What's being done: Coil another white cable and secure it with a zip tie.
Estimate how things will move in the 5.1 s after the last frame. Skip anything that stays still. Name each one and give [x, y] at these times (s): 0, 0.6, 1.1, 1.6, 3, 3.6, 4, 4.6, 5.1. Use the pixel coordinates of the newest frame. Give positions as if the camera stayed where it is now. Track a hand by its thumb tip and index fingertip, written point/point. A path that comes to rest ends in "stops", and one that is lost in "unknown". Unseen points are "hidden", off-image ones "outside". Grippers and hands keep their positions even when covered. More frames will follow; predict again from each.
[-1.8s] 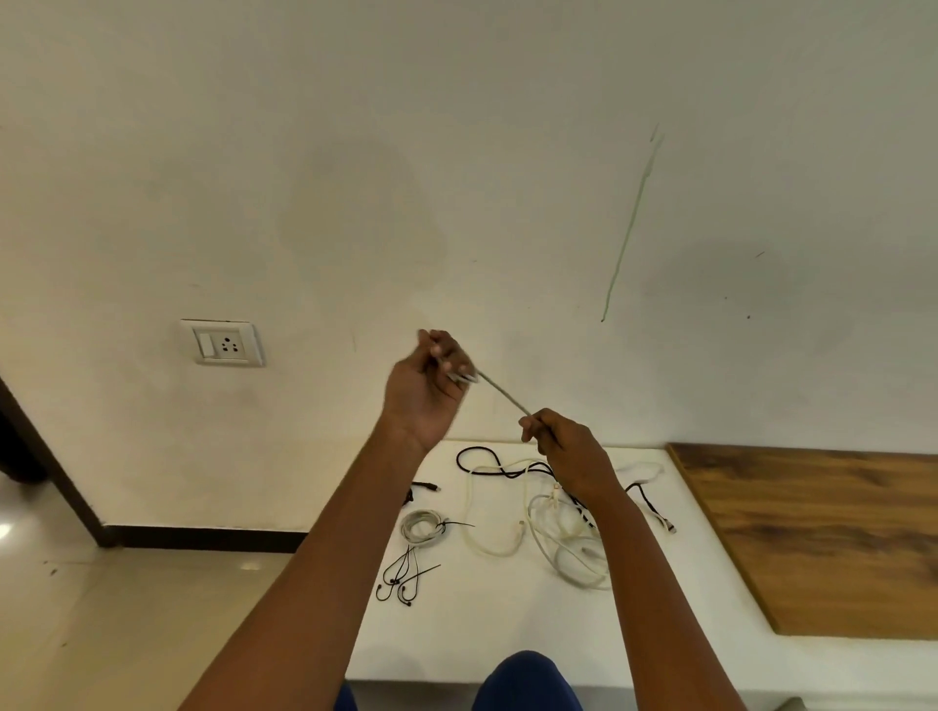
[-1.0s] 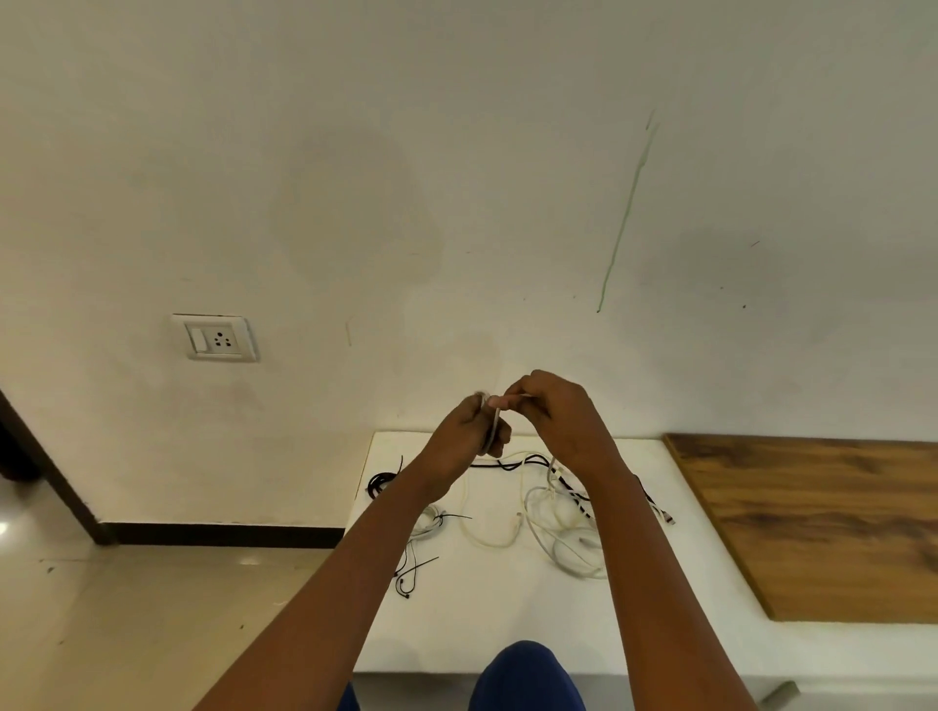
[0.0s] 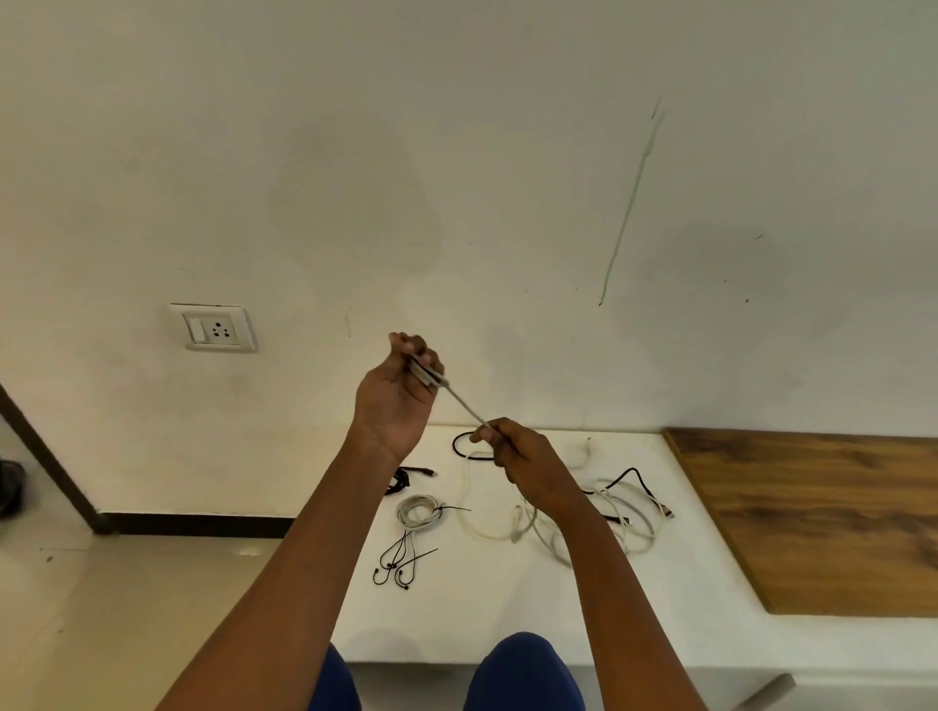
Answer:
grey-white cable: [435, 378] [405, 403] [465, 453] [459, 444] [433, 500] [430, 530] [428, 547] [452, 526] [451, 534]
left hand: [400, 336]/[406, 339] [412, 399]/[420, 405] [460, 429]/[486, 460] [429, 405]/[446, 418] [431, 465]/[458, 488] [430, 499]/[452, 513] [421, 509]/[441, 519] [451, 499]/[458, 505] [446, 523]/[446, 501]
right hand: [488, 430]/[473, 444] [490, 426]/[483, 437] [500, 413]/[494, 420] [484, 452]/[464, 446] [435, 515]/[437, 497] [420, 529]/[433, 482] [425, 531]/[418, 504] [457, 509]/[454, 500] [463, 502]/[451, 515]

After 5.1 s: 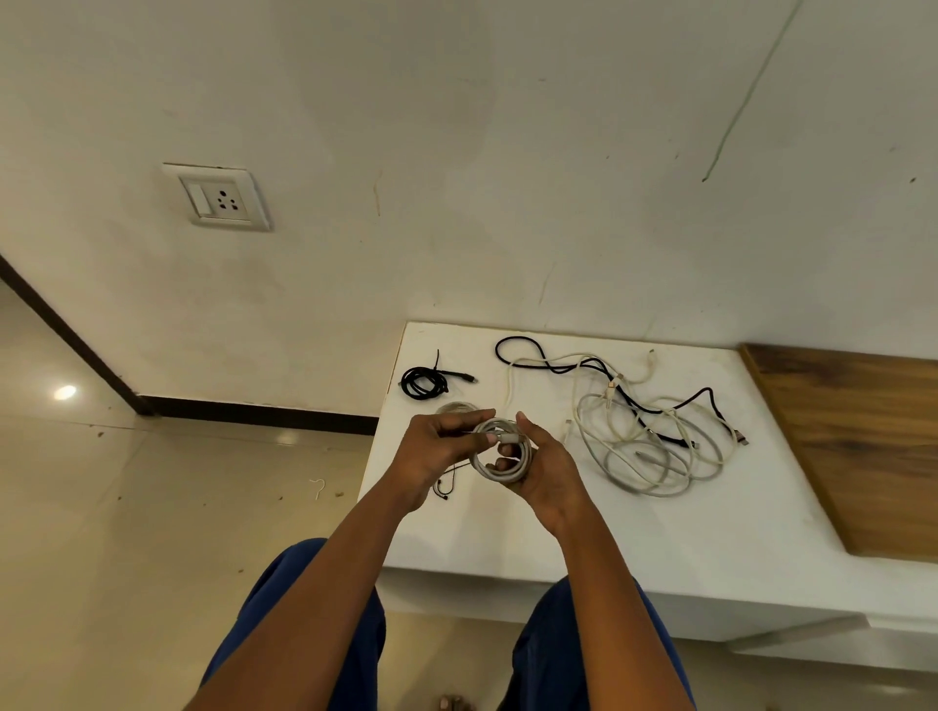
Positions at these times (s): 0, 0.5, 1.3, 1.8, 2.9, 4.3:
grey-white cable: [500, 450] [485, 474] [516, 460] [521, 461] [504, 465] [513, 453]
black zip tie: hidden hidden [459, 468] [476, 454] [509, 420] [501, 429]
left hand: [494, 439]/[494, 414] [483, 452]/[488, 431] [454, 483]/[448, 482] [462, 474]/[453, 481] [489, 433]/[495, 431] [504, 435]/[507, 438]
right hand: [514, 417]/[499, 429] [497, 442]/[478, 438] [535, 435]/[516, 424] [534, 433]/[514, 423] [502, 431]/[500, 433] [520, 422]/[503, 418]

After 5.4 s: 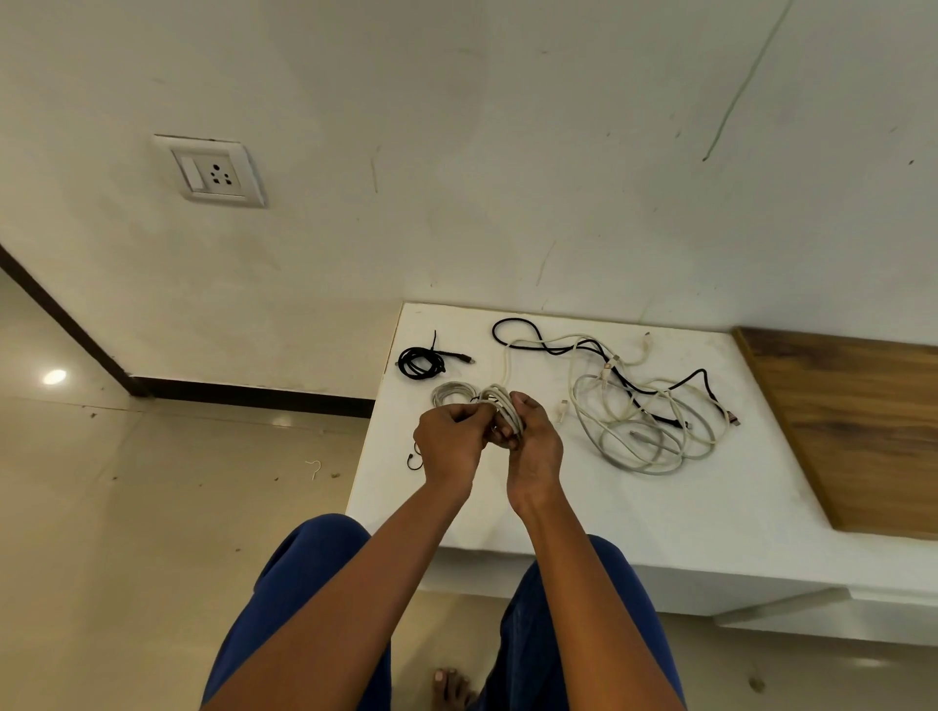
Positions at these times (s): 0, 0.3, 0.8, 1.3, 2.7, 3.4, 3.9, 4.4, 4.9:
grey-white cable: [501, 412] [501, 408] [501, 417] [506, 423] [504, 436] [505, 432] [505, 426] [503, 420] [497, 421]
black zip tie: [490, 406] [488, 404] [489, 407] [496, 414] [495, 424] [520, 417] [515, 417] [522, 403] [509, 393]
left hand: [488, 408]/[498, 417] [488, 410]/[500, 416] [484, 408]/[498, 416] [492, 409]/[495, 429] [492, 425]/[497, 435] [495, 425]/[501, 418] [493, 418]/[497, 413] [496, 403]/[494, 384] [496, 393]/[494, 387]
right hand: [512, 404]/[506, 398] [521, 391]/[497, 389] [506, 410]/[489, 411] [515, 415]/[491, 408] [513, 435]/[495, 419] [529, 417]/[521, 410] [519, 412]/[503, 408] [523, 405]/[513, 399] [514, 392]/[500, 395]

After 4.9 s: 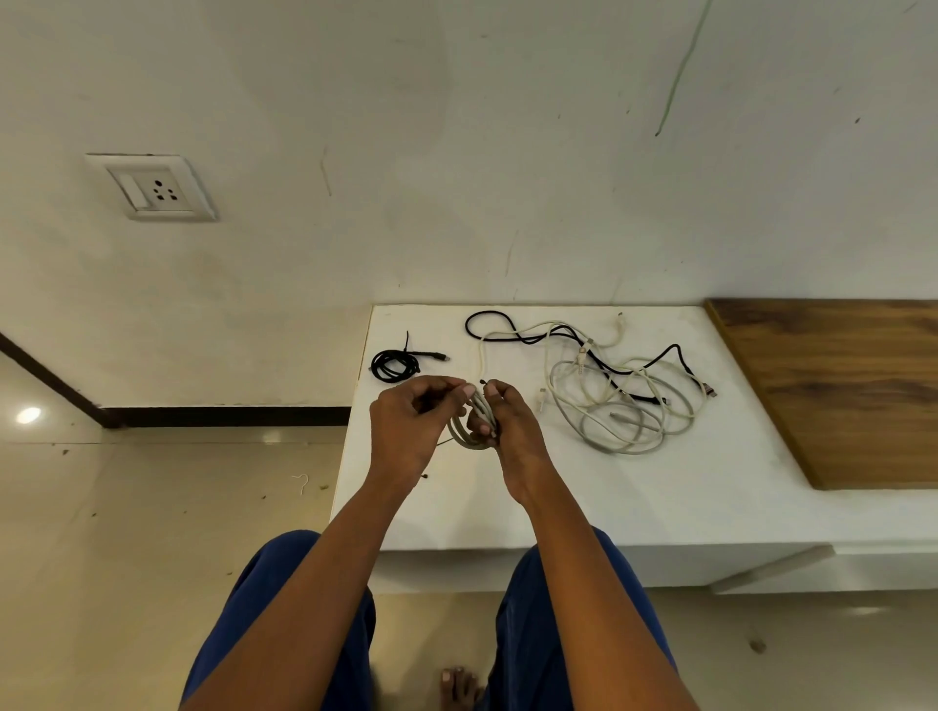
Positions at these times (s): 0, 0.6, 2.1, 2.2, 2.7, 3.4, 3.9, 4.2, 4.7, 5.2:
black zip tie: [481, 388] [446, 386] [483, 378] [483, 379] [478, 375] [466, 374] [451, 378] [452, 384] [465, 390] [464, 394]
left hand: [467, 389]/[465, 384] [449, 390]/[450, 384] [470, 384]/[475, 377] [469, 383]/[473, 379] [464, 381]/[468, 375] [459, 379]/[462, 370] [454, 382]/[456, 379] [444, 373]/[446, 374] [458, 384]/[462, 380] [457, 389]/[464, 384]
right hand: [487, 386]/[474, 391] [458, 391]/[454, 397] [484, 384]/[478, 398] [483, 383]/[481, 400] [477, 378]/[482, 394] [471, 381]/[460, 380] [462, 383]/[456, 389] [465, 380]/[455, 380] [468, 390]/[456, 392] [473, 394]/[459, 400]

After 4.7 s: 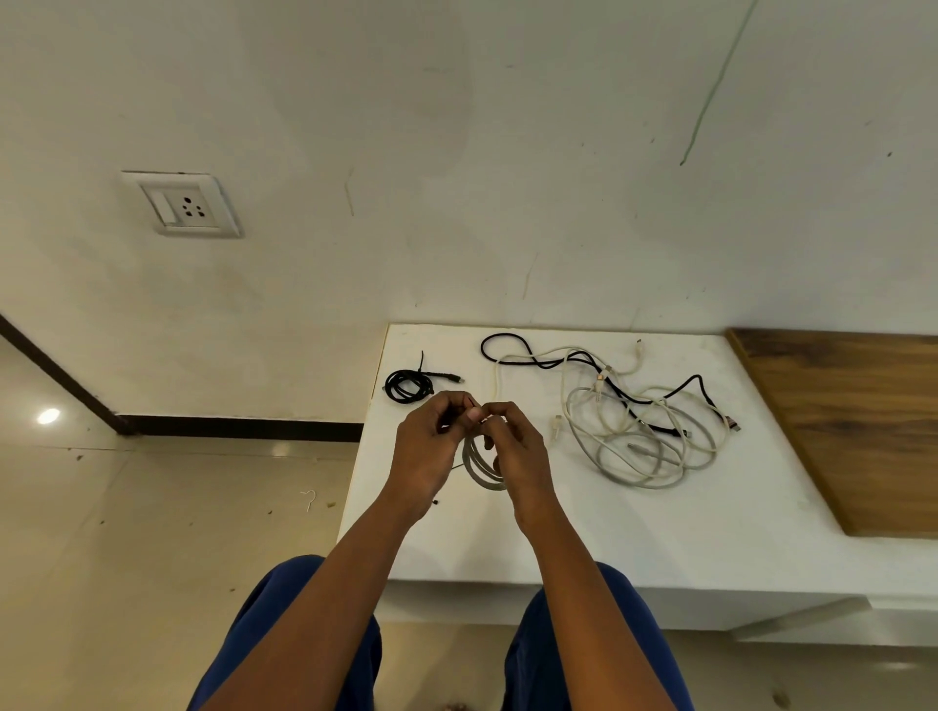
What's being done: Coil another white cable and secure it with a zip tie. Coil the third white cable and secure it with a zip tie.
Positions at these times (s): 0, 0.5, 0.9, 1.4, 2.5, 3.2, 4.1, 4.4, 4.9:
grey-white cable: [484, 457] [484, 460] [494, 453] [487, 405] [476, 381] stops
black zip tie: [481, 416] [479, 419] [502, 401] [501, 371] [486, 359] stops
white cable: [497, 369] [497, 369] [497, 369] [497, 369] [525, 360] [548, 365] [570, 413] [529, 438] [533, 426]
left hand: [474, 410]/[478, 406] [472, 415]/[480, 410] [464, 410]/[463, 395] [463, 401]/[461, 398] [468, 384]/[461, 375] [538, 408]/[535, 408] [506, 411]/[518, 427] [481, 404]/[496, 419] [487, 414]/[486, 423]
right hand: [484, 416]/[472, 417] [488, 420]/[474, 426] [504, 424]/[497, 418] [501, 395]/[494, 387] [533, 402]/[526, 386] [542, 396]/[538, 394] [590, 397]/[607, 399] [537, 417]/[538, 414] [557, 404]/[560, 412]

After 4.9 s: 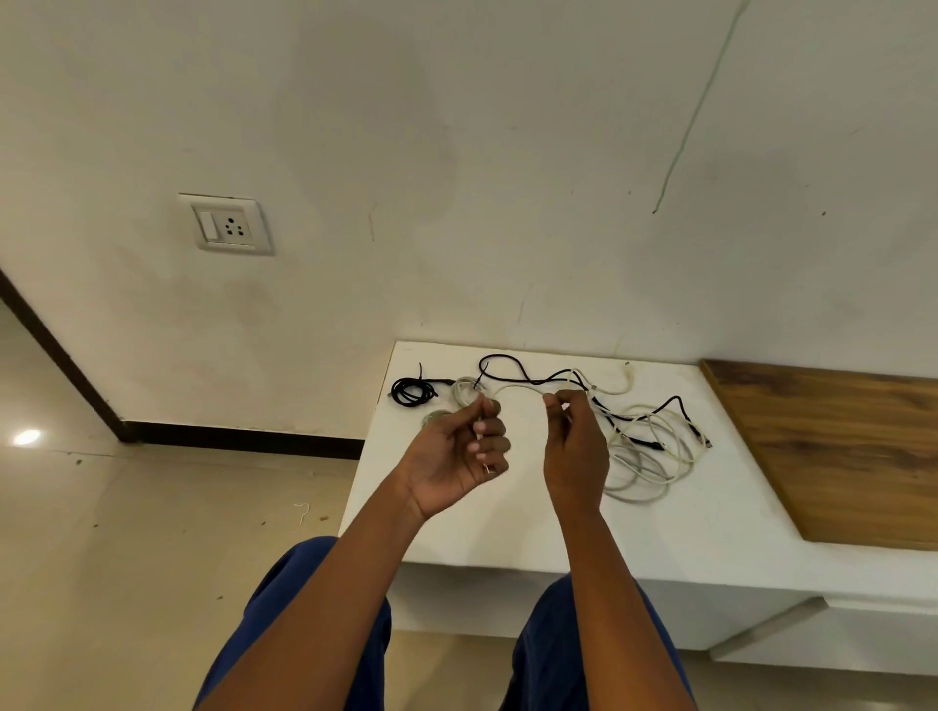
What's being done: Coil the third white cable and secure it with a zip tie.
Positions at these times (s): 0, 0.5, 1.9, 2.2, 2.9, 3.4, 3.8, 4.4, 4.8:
white cable: [525, 387] [501, 408] [524, 392] [497, 363] [488, 410] [528, 421] [480, 377] [440, 409] [505, 421]
left hand: [486, 398]/[485, 403] [427, 358]/[433, 358] [493, 372]/[492, 386] [434, 346]/[429, 353] [461, 380]/[479, 394] [509, 384]/[512, 410] [433, 350]/[438, 361] [403, 377]/[436, 376] [492, 399]/[501, 429]
right hand: [545, 399]/[547, 408] [532, 424]/[542, 451] [530, 394]/[521, 414] [534, 415]/[531, 431] [505, 403]/[503, 426] [528, 393]/[523, 403] [514, 407]/[509, 424] [494, 427]/[492, 442] [520, 406]/[513, 418]

